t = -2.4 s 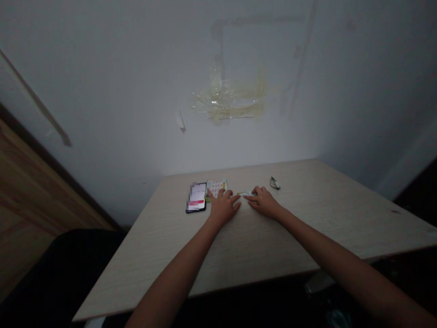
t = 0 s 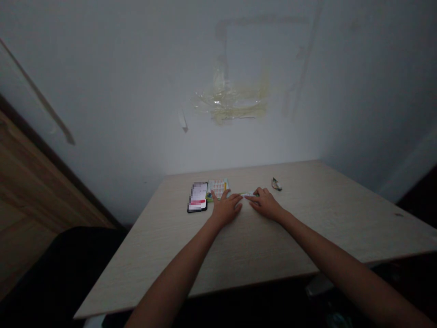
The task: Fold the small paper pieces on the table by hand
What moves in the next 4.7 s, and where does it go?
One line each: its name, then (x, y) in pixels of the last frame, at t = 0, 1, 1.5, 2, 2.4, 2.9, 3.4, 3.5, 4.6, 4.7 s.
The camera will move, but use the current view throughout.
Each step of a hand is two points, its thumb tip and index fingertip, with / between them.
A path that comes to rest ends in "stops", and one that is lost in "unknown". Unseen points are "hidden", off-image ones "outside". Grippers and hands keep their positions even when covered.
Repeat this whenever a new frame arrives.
left hand: (241, 205)/(244, 197) (241, 204)/(242, 199) (242, 204)/(242, 200) (242, 205)/(240, 198) (243, 207)/(240, 198) (239, 204)/(240, 201) (240, 205)/(240, 199) (240, 204)/(239, 199) (239, 205)/(237, 203) (239, 205)/(237, 203)
right hand: (251, 203)/(244, 196) (251, 203)/(250, 196) (253, 202)/(247, 199) (256, 201)/(249, 202) (254, 204)/(247, 205) (253, 203)/(246, 201) (254, 204)/(246, 203) (255, 202)/(247, 202) (254, 200)/(249, 199) (254, 200)/(250, 198)

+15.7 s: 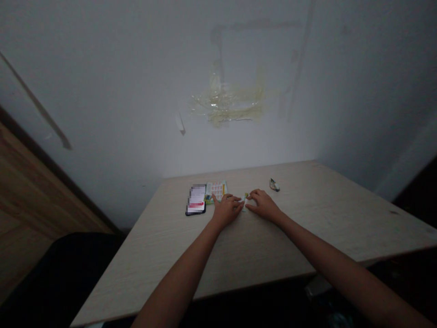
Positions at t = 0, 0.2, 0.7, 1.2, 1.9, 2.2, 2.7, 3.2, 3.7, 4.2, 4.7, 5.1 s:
right hand: (247, 206)/(248, 199) (247, 208)/(248, 199) (247, 211)/(247, 199) (249, 206)/(247, 205) (249, 198)/(248, 197) (250, 196)/(248, 195) (250, 198)/(247, 195) (247, 199)/(248, 199) (248, 201)/(248, 198) (247, 207)/(247, 198) stops

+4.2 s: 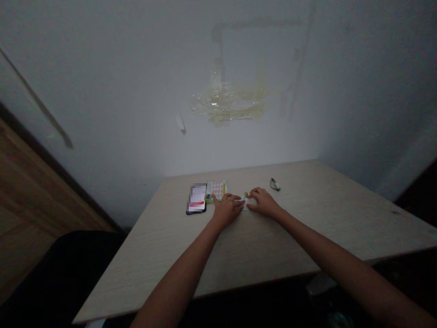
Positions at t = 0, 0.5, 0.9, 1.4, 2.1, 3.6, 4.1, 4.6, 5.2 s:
right hand: (248, 206)/(248, 197) (247, 210)/(247, 197) (249, 208)/(247, 201) (250, 203)/(248, 203) (249, 197)/(247, 194) (247, 201)/(247, 194) (247, 209)/(246, 194) (248, 209)/(247, 197) (250, 202)/(247, 201)

